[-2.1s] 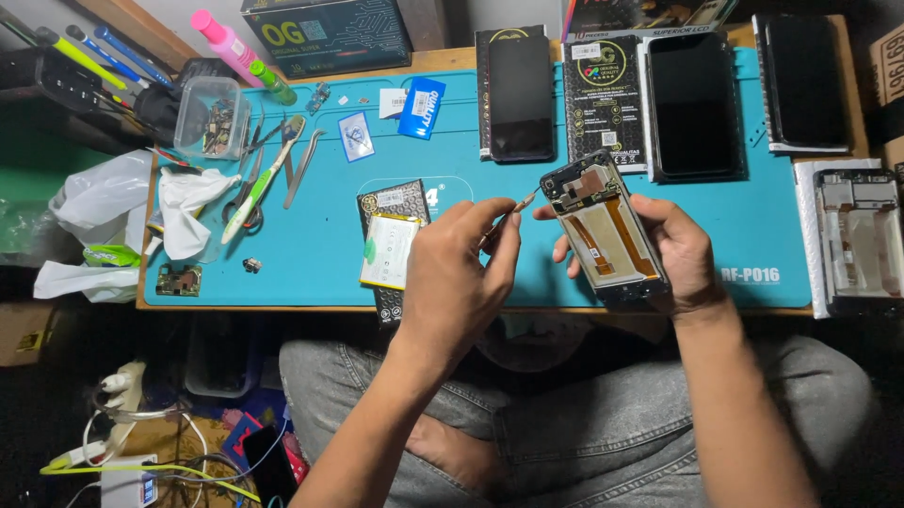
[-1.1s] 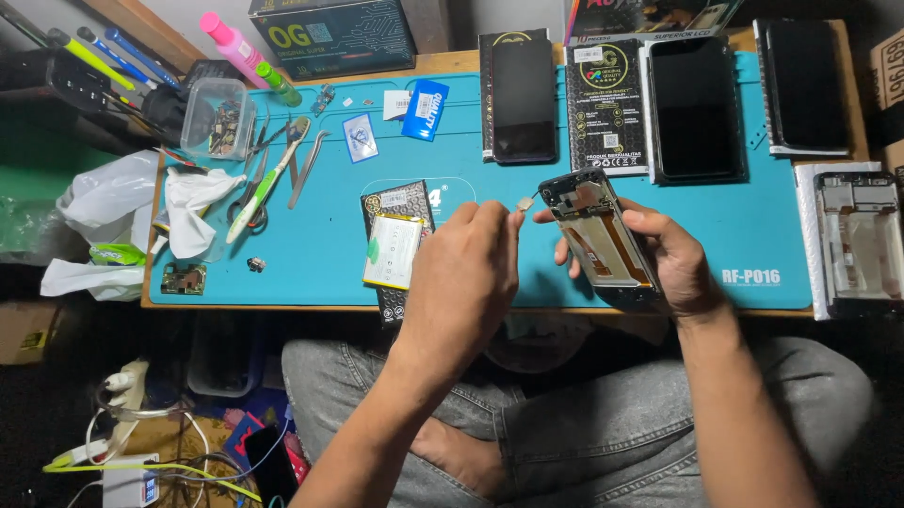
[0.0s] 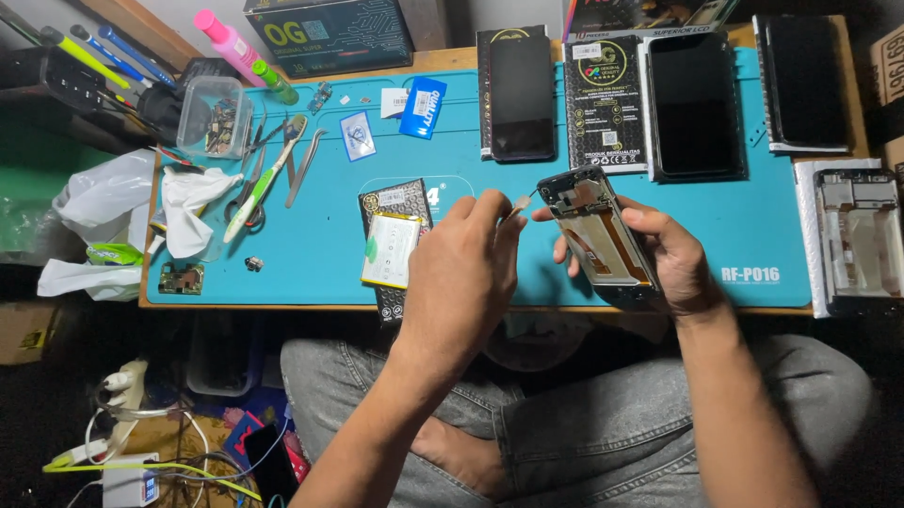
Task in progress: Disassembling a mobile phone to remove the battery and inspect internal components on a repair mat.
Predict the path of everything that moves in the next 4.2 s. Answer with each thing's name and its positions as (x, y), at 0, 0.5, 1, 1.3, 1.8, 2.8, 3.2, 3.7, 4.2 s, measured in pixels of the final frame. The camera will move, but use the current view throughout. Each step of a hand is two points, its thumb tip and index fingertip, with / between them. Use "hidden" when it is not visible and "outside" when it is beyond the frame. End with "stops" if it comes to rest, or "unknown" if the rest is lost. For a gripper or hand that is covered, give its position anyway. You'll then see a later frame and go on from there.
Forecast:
precision screwdriver: (511, 214) (477, 232) (493, 227) (503, 223) (511, 227) stops
left hand: (520, 224)/(504, 221) (484, 237)/(482, 206) (467, 244)/(459, 233) (503, 231)/(511, 219) (515, 227)/(521, 218) (524, 233)/(514, 229) (528, 235)/(511, 228) (521, 231)/(511, 222) (529, 229)/(510, 227)
right hand: (628, 213)/(558, 187) (635, 201)/(559, 187) (635, 192)/(556, 193) (635, 193)/(552, 198) (638, 201)/(556, 196) (623, 216)/(559, 183) stops

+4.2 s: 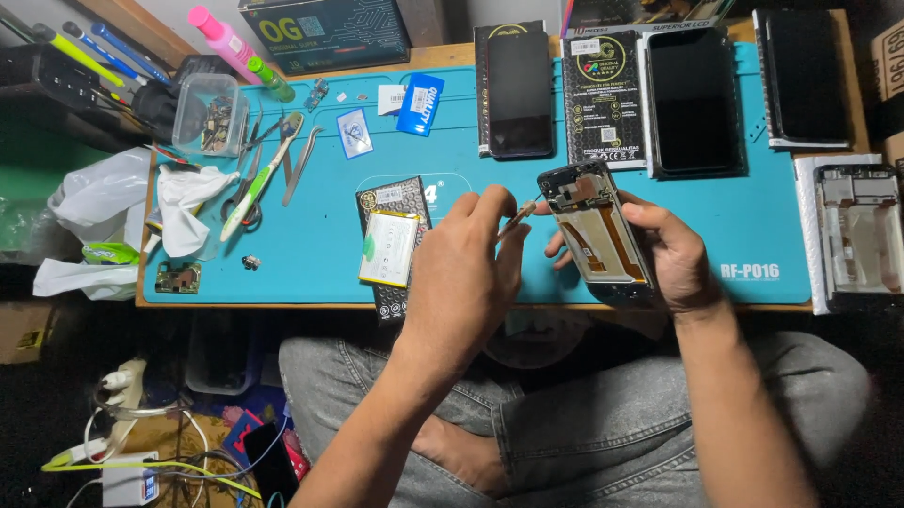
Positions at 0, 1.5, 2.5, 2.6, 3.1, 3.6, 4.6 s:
precision screwdriver: (508, 226) (521, 195) (440, 213) (437, 210) (441, 243) (347, 229) (329, 232)
black motherboard cover bracket: (564, 176) (553, 177) (482, 215) stops
left hand: (527, 224)/(508, 223) (543, 201)/(536, 178) (454, 224)/(453, 223) (449, 221)/(446, 208) (441, 247)/(451, 232) (358, 224)/(359, 209) (566, 213)/(559, 185)
right hand: (626, 208)/(562, 178) (608, 199)/(577, 198) (623, 183)/(559, 190) (624, 183)/(560, 190) (623, 183)/(559, 188) (617, 194)/(548, 199) (609, 205)/(575, 192)

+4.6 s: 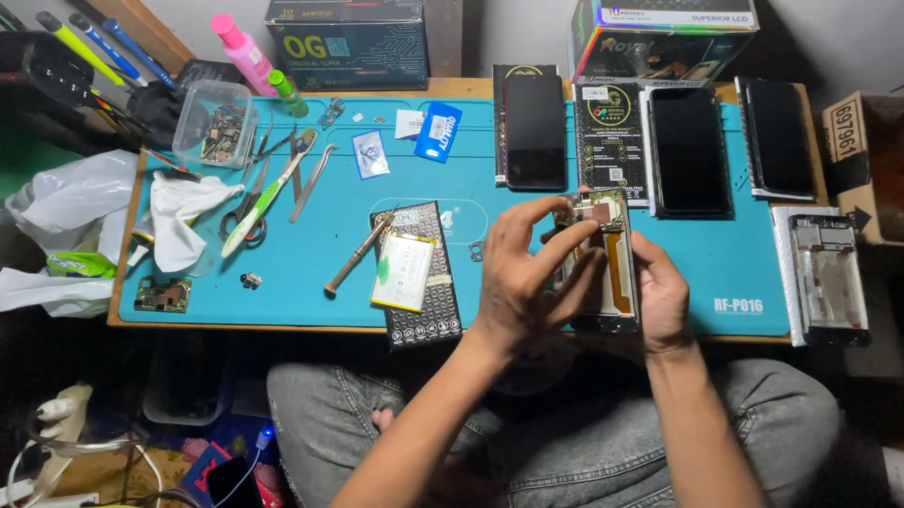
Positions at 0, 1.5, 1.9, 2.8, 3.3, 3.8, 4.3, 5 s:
precision screwdriver: (359, 254) (594, 262) (603, 264) (618, 259) stops
phone motherboard: (593, 212) (584, 219) (588, 220) (586, 223) (579, 222) stops
left hand: (596, 245)/(596, 220) (590, 263)/(590, 262) (592, 263)/(593, 262) (594, 268)/(587, 275) (584, 279)/(586, 272) (595, 271)/(566, 289) (600, 277)/(569, 283) (590, 271)/(565, 283)
right hand: (624, 239)/(590, 225) (628, 234)/(568, 202) (628, 237)/(569, 208) (631, 242)/(572, 199) (616, 248)/(572, 205) (621, 244)/(576, 196) stops

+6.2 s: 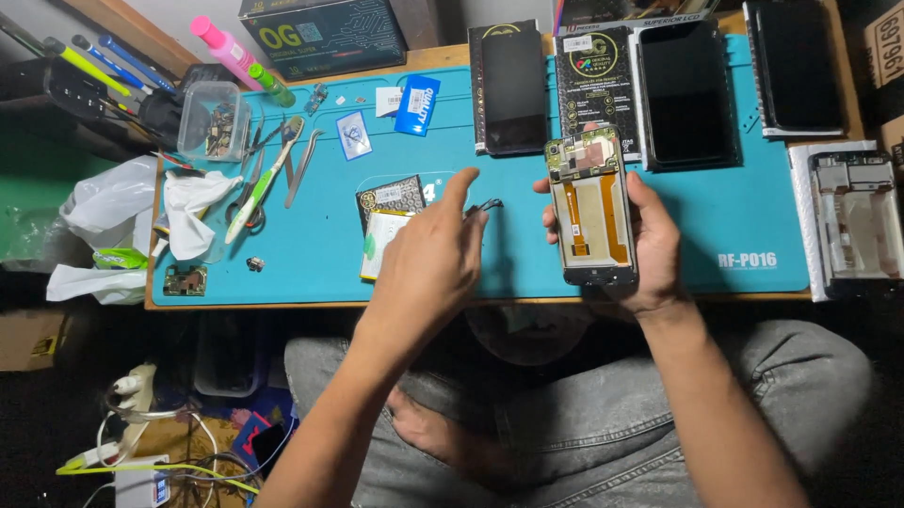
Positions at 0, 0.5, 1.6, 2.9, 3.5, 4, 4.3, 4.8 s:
opened phone chassis: (592, 207) (586, 207) (571, 226) (578, 247) (579, 252) (577, 256) (576, 248) (574, 247)
phone motherboard: (583, 154) (577, 155) (552, 179) hidden hidden hidden (540, 194) (541, 193)
left hand: (474, 224)/(477, 184) (456, 198)/(449, 206) (505, 197)/(492, 166) (563, 191)/(547, 200) (558, 195)/(547, 201) (548, 200)/(541, 200) (547, 200)/(544, 190) (557, 199)/(561, 194)
right hand: (628, 171)/(558, 166) (624, 170)/(552, 171) (598, 188)/(550, 153) (586, 194)/(530, 220) (582, 197)/(530, 229) (579, 207)/(527, 223) (586, 197)/(529, 212) (582, 199)/(531, 211)

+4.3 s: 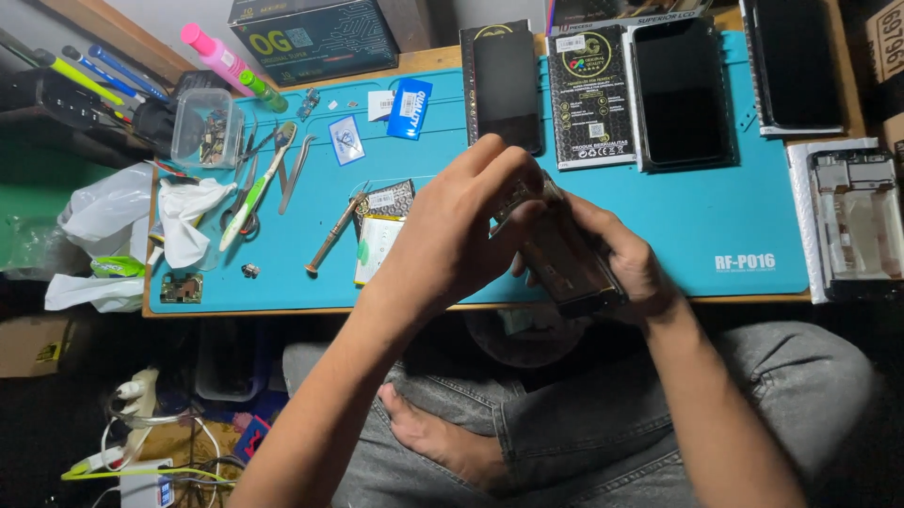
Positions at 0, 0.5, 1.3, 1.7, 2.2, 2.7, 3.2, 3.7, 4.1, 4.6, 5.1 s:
opened phone chassis: (565, 251) (563, 251) (561, 246) (567, 234) (589, 216) (605, 205) (602, 204) (603, 206) (611, 209) (602, 209) (603, 207)
phone motherboard: (528, 198) (529, 196) (530, 198) (549, 189) (597, 164) (615, 161) (613, 161) (611, 165) (620, 165) (610, 166) (612, 167)
left hand: (533, 204)/(530, 194) (543, 204)/(546, 198) (534, 211)/(534, 179) (525, 225)/(518, 170) (537, 225)/(548, 187) (553, 217)/(577, 177) (557, 203)/(572, 174) (559, 177)/(560, 175) (565, 169)/(562, 183) (559, 175)/(552, 160) (558, 192)/(564, 173)
right hand: (574, 200)/(518, 215) (570, 202)/(520, 214) (574, 201)/(518, 198) (595, 199)/(539, 155) (638, 182)/(592, 127) (651, 188)/(607, 124) (648, 188)/(604, 124) (645, 191)/(599, 128) (648, 158)/(610, 137) (647, 163)/(602, 137) (656, 193)/(602, 130)

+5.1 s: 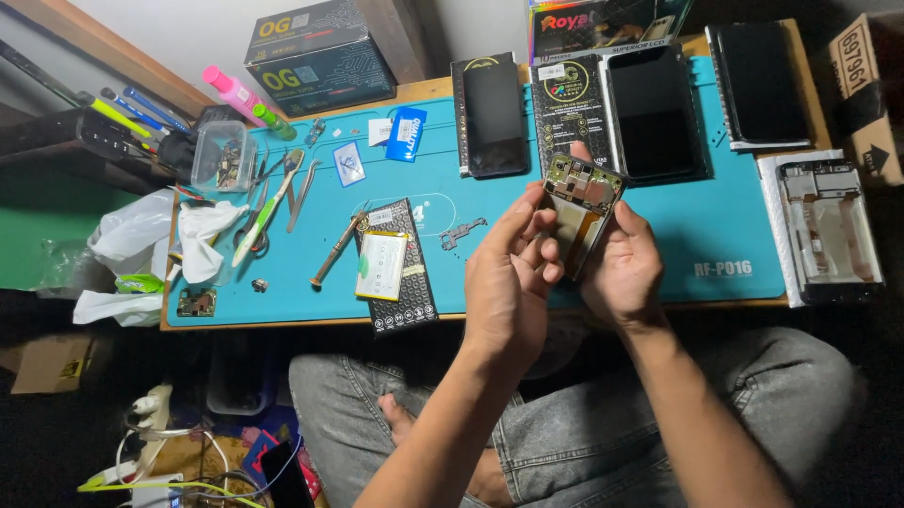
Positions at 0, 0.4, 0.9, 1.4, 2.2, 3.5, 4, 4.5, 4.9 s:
opened phone chassis: (578, 222) (579, 222) (578, 221) (576, 224) (563, 247) (543, 239) (552, 240) (552, 238) (558, 235)
phone motherboard: (583, 185) (585, 186) (585, 184) (581, 184) (573, 183) (458, 252) (391, 215) (372, 215) (394, 197)
left hand: (532, 208)/(540, 192) (533, 214)/(547, 196) (537, 204)/(549, 193) (574, 191)/(535, 165) (568, 204)/(556, 166) (443, 262)/(451, 269) (390, 220)/(383, 213) (356, 212)/(348, 205) (380, 197)/(370, 187)
right hand: (622, 207)/(575, 152) (626, 207)/(578, 150) (625, 206)/(579, 150) (621, 191)/(570, 155) (573, 200)/(546, 184) (569, 203)/(525, 183) (578, 206)/(533, 176) (580, 208)/(538, 169) (589, 206)/(548, 163)

